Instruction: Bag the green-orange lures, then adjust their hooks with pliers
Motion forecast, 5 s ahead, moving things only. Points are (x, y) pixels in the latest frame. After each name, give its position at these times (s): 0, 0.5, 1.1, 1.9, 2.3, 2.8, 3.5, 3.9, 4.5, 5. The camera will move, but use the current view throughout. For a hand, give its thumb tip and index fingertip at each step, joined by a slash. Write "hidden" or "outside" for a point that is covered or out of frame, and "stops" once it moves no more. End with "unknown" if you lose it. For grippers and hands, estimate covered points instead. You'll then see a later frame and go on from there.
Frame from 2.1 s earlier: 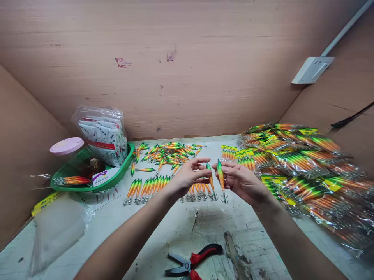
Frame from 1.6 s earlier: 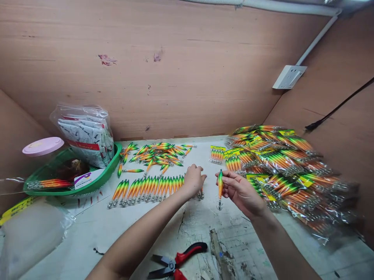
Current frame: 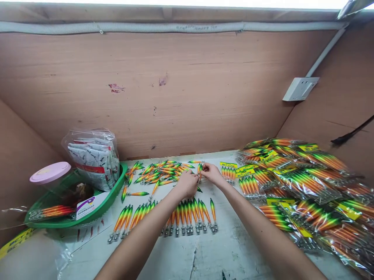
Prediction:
green-orange squid lure: hidden (201, 178) (201, 192) (216, 212) (225, 210) (227, 209) (216, 210) stops
green-orange squid lure: (200, 170) (213, 173) (219, 190) (230, 209) (237, 212) (240, 212) (220, 210) stops
green-orange squid lure: hidden hidden hidden hidden hidden hidden hidden (187, 192) (192, 194) (209, 212)
green-orange squid lure: hidden hidden hidden hidden hidden hidden hidden hidden (218, 184) (226, 210)
left hand: (201, 186)/(198, 185) (204, 178)/(202, 178) (205, 191)/(199, 183) (220, 212)/(219, 197) (232, 213)/(224, 196) (230, 207)/(227, 196) (190, 194)/(193, 192) (190, 189)/(187, 190) (195, 191)/(189, 183) (211, 212)/(209, 189)
right hand: (197, 169)/(198, 166) (211, 167)/(211, 166) (220, 182)/(217, 183) (233, 202)/(222, 196) (237, 205)/(230, 200) (235, 204)/(235, 204) (213, 196)/(214, 193) (191, 180)/(191, 176) (214, 180)/(216, 181) (227, 208)/(224, 201)

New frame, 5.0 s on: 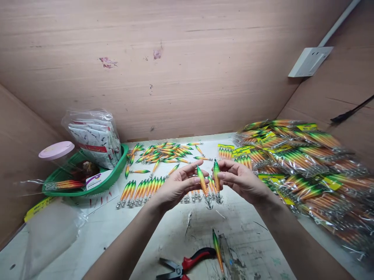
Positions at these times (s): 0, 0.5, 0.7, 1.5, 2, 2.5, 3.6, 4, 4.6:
green-orange squid lure: (202, 181) (209, 183) (224, 182) (218, 183) (218, 183) hidden hidden hidden hidden
green-orange squid lure: (216, 176) (220, 179) (230, 180) (221, 184) stops
green-orange squid lure: hidden hidden hidden (175, 167) (172, 159) (164, 167) (117, 210) (114, 230) (114, 230)
green-orange squid lure: hidden hidden hidden (200, 158) (200, 151) (192, 171) (155, 196) (121, 233) (121, 232)
left hand: (203, 179)/(203, 163) (212, 180)/(211, 165) (225, 180)/(226, 169) (177, 165)/(174, 163) (173, 160)/(173, 161) (168, 167)/(165, 162) (121, 212)/(125, 201) (115, 233)/(113, 226) unknown
right hand: (217, 176)/(216, 172) (219, 177)/(217, 175) (223, 174)/(224, 174) (203, 161)/(204, 157) (197, 155)/(198, 151) (189, 174)/(189, 169) (151, 191)/(147, 186) (124, 222)/(130, 216) (146, 173)/(146, 168)

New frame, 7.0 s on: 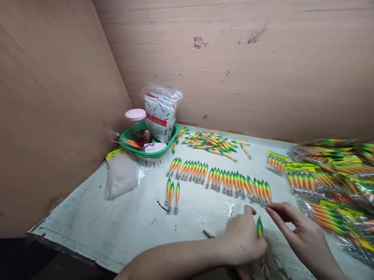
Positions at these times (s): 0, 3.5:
green-orange squid lure: (178, 194) (210, 210)
left hand: (258, 238)/(252, 212) (200, 226)/(210, 219)

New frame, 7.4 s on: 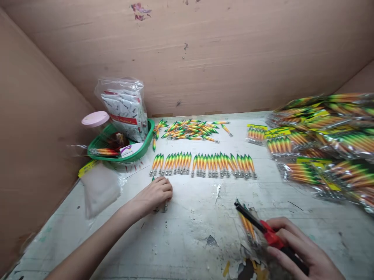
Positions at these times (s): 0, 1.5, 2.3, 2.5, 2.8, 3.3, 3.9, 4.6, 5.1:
green-orange squid lure: (244, 222) (236, 215) (231, 217) (228, 218) (223, 222) (223, 226) (216, 219) (214, 219) (176, 191)
green-orange squid lure: (165, 198) (172, 189) stops
red and black pliers: (266, 230) (267, 238) (269, 241) (266, 242) (260, 246) (266, 244) (255, 242) (252, 243) (279, 236)
left hand: (168, 194)/(167, 202) (230, 219)/(234, 218) (223, 225)/(232, 216) (220, 228)/(231, 218) (222, 225)/(229, 228) (218, 225)/(222, 233) (215, 219)/(219, 227) (212, 222)/(219, 224) (173, 195)/(181, 194)
right hand: (271, 248)/(266, 243) (272, 253)/(274, 264) (276, 257)/(278, 269) (274, 256)/(275, 263) (267, 260)/(273, 274) (276, 251)/(281, 263) (260, 259)/(267, 272) (256, 260)/(261, 271) (283, 252)/(281, 252)

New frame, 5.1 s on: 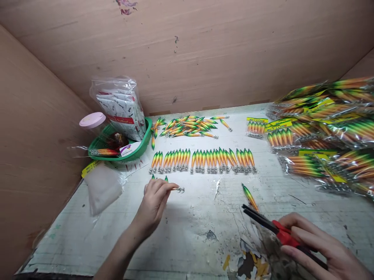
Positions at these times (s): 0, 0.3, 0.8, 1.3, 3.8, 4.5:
green-orange squid lure: (250, 198) (250, 198) (240, 200) (228, 204) (170, 189) (170, 189)
green-orange squid lure: (172, 188) (175, 198) (172, 191) (172, 191) hidden hidden
red and black pliers: (278, 230) (299, 228) (314, 227) (266, 234) hidden hidden
left hand: (170, 192)/(178, 191) (175, 194)/(179, 199) (255, 202)/(257, 204) (234, 203)/(230, 207) (189, 149)/(194, 147) (196, 139)/(199, 140)
right hand: (282, 246)/(280, 247) (299, 248)/(299, 245) (320, 242)/(308, 237) (268, 250)/(271, 261) (217, 213)/(215, 208) (204, 134)/(204, 131)

